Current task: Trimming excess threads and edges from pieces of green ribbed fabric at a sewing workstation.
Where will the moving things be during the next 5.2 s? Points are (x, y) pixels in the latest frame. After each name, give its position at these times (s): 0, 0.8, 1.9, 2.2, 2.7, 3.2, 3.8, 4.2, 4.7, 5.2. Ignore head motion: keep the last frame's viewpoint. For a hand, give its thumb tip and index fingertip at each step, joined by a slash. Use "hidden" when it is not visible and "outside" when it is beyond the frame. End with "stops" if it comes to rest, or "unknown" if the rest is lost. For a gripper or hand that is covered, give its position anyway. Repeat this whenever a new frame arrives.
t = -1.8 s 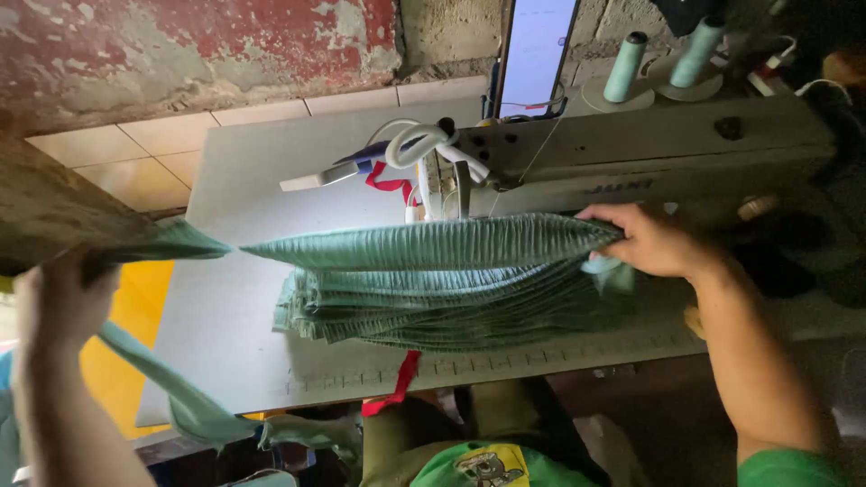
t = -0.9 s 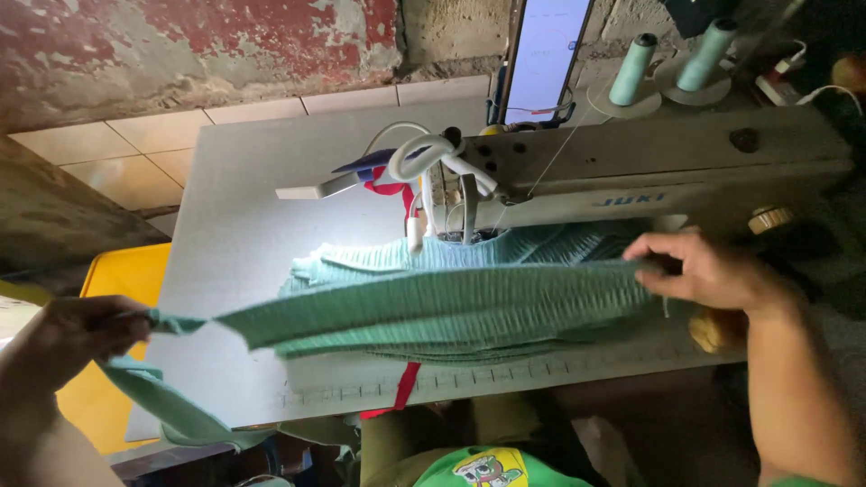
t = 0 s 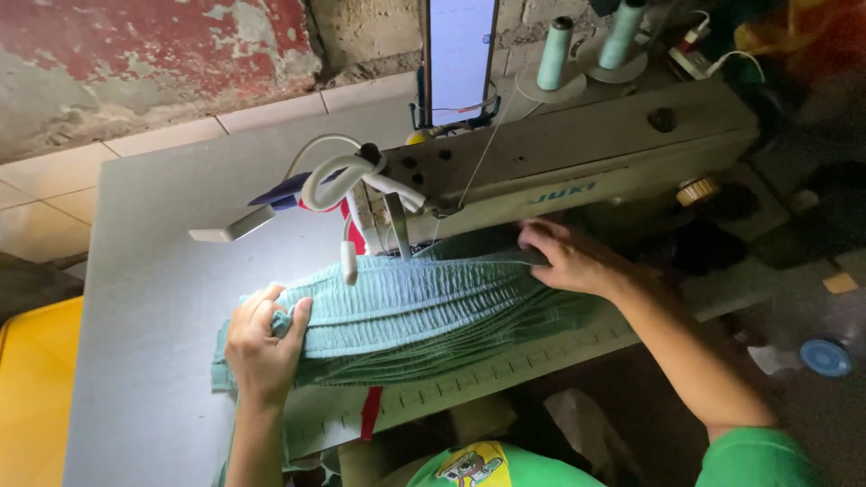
green ribbed fabric strip: (413, 306) (407, 306) (375, 312) (375, 312) (375, 312) (375, 312) (375, 312) (375, 312) hidden hidden
green ribbed fabric strip: (281, 325) (182, 427) (143, 467) (126, 481) outside outside (361, 333) (382, 365) (401, 294) (373, 308)
green ribbed fabric strip: hidden hidden hidden hidden hidden hidden outside outside (82, 470) (105, 459)
small thread snips: hidden hidden hidden hidden (179, 368) (212, 337) (660, 199) (678, 242) (634, 233) hidden
left hand: (305, 303)/(285, 328) (147, 316)/(128, 337) (150, 321)/(140, 311) (141, 330)/(129, 316) (131, 355)/(123, 342) (176, 393)/(122, 372) outside outside (91, 350)/(90, 338) (140, 332)/(142, 316)
right hand: (530, 265)/(525, 250) (590, 227)/(592, 223) unknown

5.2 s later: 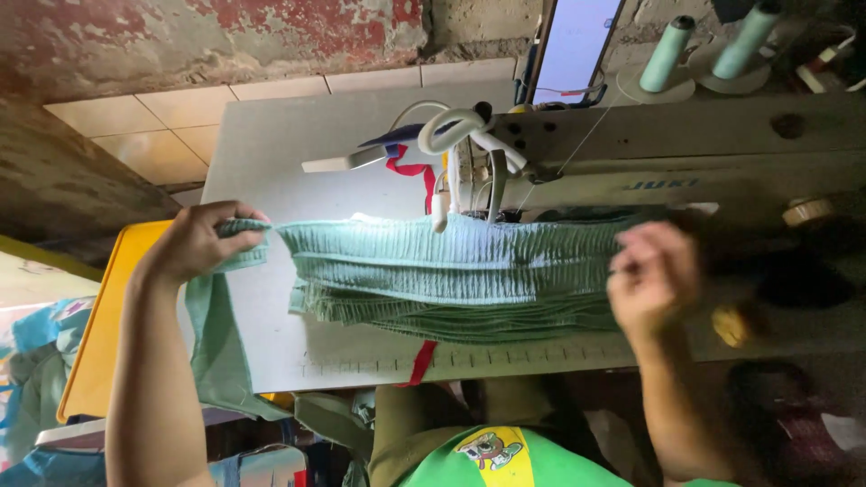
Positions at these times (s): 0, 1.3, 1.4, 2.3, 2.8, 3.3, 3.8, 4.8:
green ribbed fabric strip: (460, 260) (477, 249) (477, 249) (477, 249) (477, 249) (477, 249) (477, 249) hidden
green ribbed fabric strip: (216, 338) (194, 346) (196, 347) (522, 317) (465, 259) (462, 260) (473, 257) (491, 251)
green ribbed fabric strip: hidden hidden hidden (326, 452) (280, 345) (292, 311) (299, 333) (355, 333)
small thread snips: hidden (282, 262) (283, 261) (782, 253) (648, 245) (643, 246) (629, 245) (643, 244)
white LED lamp with blue neck: (344, 161) (344, 161) (344, 161) (344, 161) (349, 155) (347, 119) (344, 154) (417, 118)
left hand: (258, 239)/(261, 227) (237, 224)/(239, 234) (237, 225)/(239, 235) (301, 432)/(303, 431) (354, 165)/(338, 132) (341, 97)/(334, 91) (343, 145)/(330, 152) (423, 129)/(402, 137)
right hand: (633, 248)/(624, 237) (276, 231)/(267, 268) (275, 227)/(269, 264) (696, 224)/(718, 227) (615, 224)/(636, 239) (610, 225)/(622, 227) (602, 238)/(609, 230) (601, 232)/(614, 245)

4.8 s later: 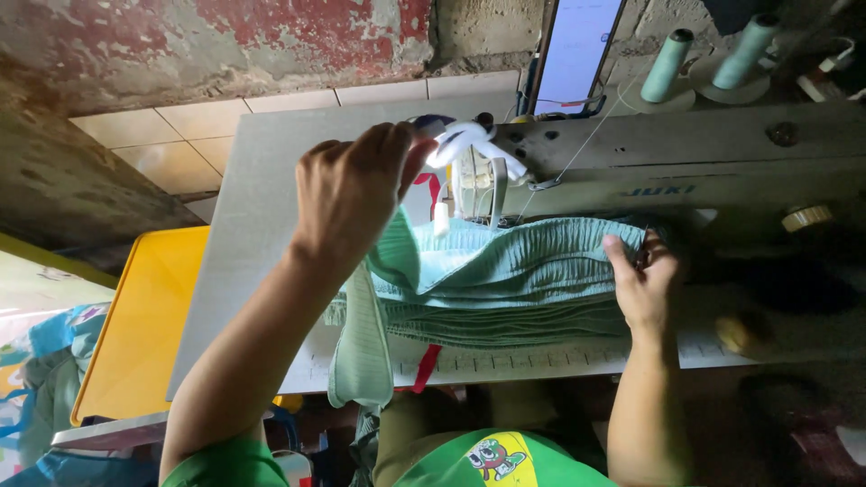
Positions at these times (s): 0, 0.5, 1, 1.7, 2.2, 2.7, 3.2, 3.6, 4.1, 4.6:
green ribbed fabric strip: (494, 260) (482, 263) (502, 261) (513, 261) (519, 262) (547, 266) (517, 262) (503, 267) (474, 263) (483, 266)
green ribbed fabric strip: (361, 338) (348, 341) (377, 325) (383, 341) (400, 330) (415, 349) (404, 331) (381, 338) (330, 314) (321, 333)
white LED lamp with blue neck: (422, 133) (397, 153) (389, 97) (377, 142) (410, 140) (434, 197) (470, 153) (446, 153) (377, 79) (347, 142)
left hand: (427, 144)/(407, 151) (382, 167)/(381, 156) (493, 101)/(487, 113) (461, 135)/(466, 151) (509, 106)/(516, 124) (534, 168)/(546, 178) (472, 191)/(490, 153) (426, 177)/(439, 132) (364, 135)/(337, 85) (341, 154)/(318, 142)
right hand: (602, 242)/(616, 255) (608, 236)/(618, 255) (607, 236)/(614, 243) (598, 239)/(609, 259) (607, 240)/(612, 253) (612, 246)/(615, 251) (614, 246)/(619, 246) (616, 245)/(623, 252) (620, 241)/(627, 240) (635, 251)/(647, 253)

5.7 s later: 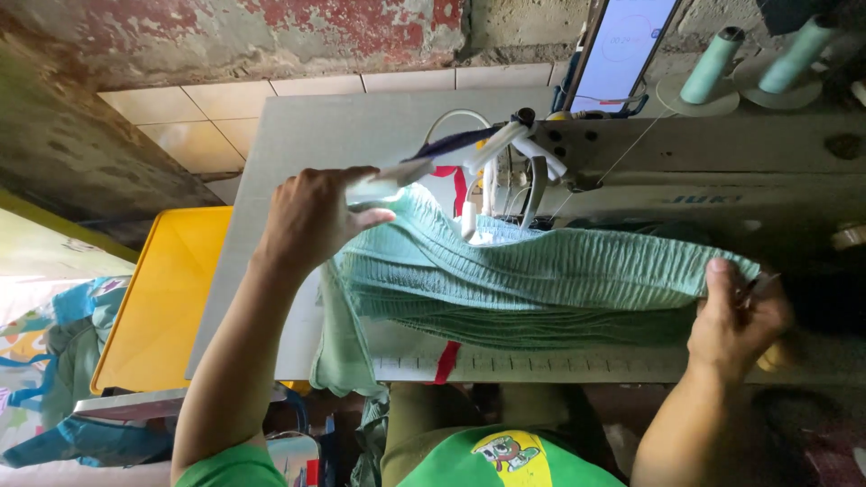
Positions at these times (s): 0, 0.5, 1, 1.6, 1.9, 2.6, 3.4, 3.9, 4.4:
green ribbed fabric strip: (541, 271) (542, 322) (517, 269) (512, 265) (478, 275) (462, 272) stops
green ribbed fabric strip: (342, 338) (270, 374) (256, 335) (329, 337) (308, 350) (240, 348) (224, 362) (268, 379) (344, 393)
small thread snips: (758, 288) hidden hidden hidden hidden (377, 335) (307, 299) (419, 268) (450, 263)
white LED lamp with blue neck: (390, 177) (383, 151) stops
left hand: (388, 219)/(376, 168) (236, 352)/(242, 353) (270, 273)/(270, 285) (398, 244)/(375, 231) (359, 258)/(341, 253) (271, 246)/(256, 239) (227, 255)/(231, 252) (284, 292)/(291, 292) (375, 338)/(384, 311)
right hand: (722, 263)/(726, 268) (811, 298)/(828, 298) (719, 245)/(722, 260) (672, 247)/(686, 241) (634, 260)/(645, 249) (391, 306)/(357, 333) (272, 303)/(269, 285) (360, 279)/(362, 280) (396, 255)/(400, 254)

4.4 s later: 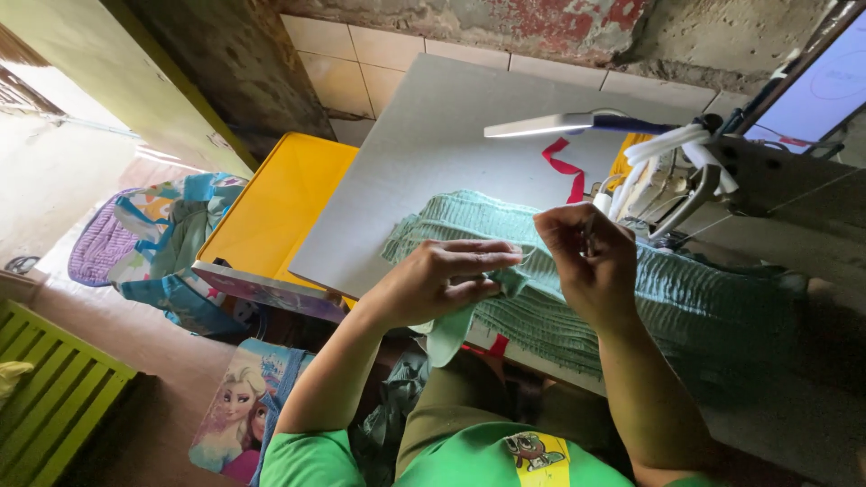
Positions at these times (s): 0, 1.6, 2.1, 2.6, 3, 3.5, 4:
green ribbed fabric strip: (453, 325) (594, 300) (623, 297) (626, 290) (611, 263) (606, 270) (580, 275)
green ribbed fabric strip: hidden hidden (338, 324) (319, 287) (326, 255) (333, 259) (329, 281)
small thread snips: (590, 243) hidden hidden hidden outside outside (437, 265)
left hand: (498, 286)/(518, 264) (390, 258)/(381, 238) (345, 295)/(355, 261) (332, 205)/(333, 200) (377, 169)/(380, 162) (401, 189)/(401, 180) (396, 189)/(398, 179)
right hand: (539, 220)/(543, 220) (683, 303)/(693, 293) unknown

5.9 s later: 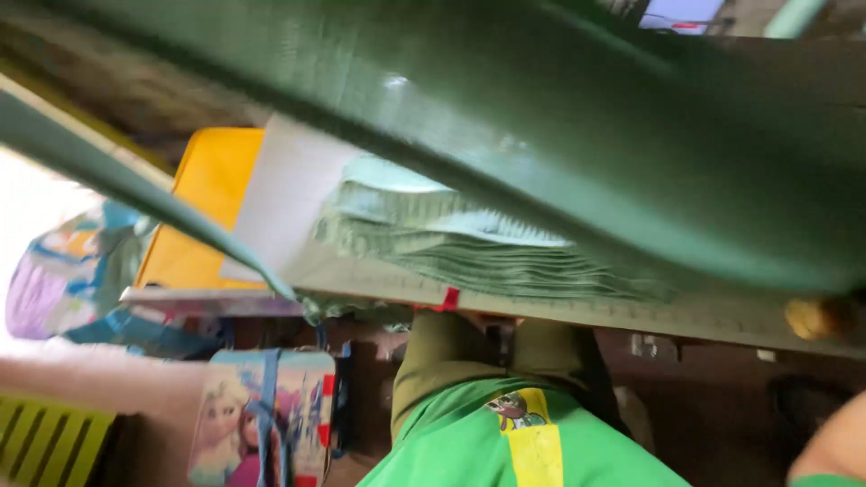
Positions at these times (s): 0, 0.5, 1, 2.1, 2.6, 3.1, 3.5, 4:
green ribbed fabric strip: hidden (593, 94) (607, 224) (524, 184) (515, 186) stops
green ribbed fabric strip: hidden (83, 248) (187, 244) (222, 160) (251, 174) (245, 176) (230, 172) (202, 175)
small thread snips: hidden hidden hidden (843, 189) (575, 276) (627, 275) (511, 299) (334, 125)

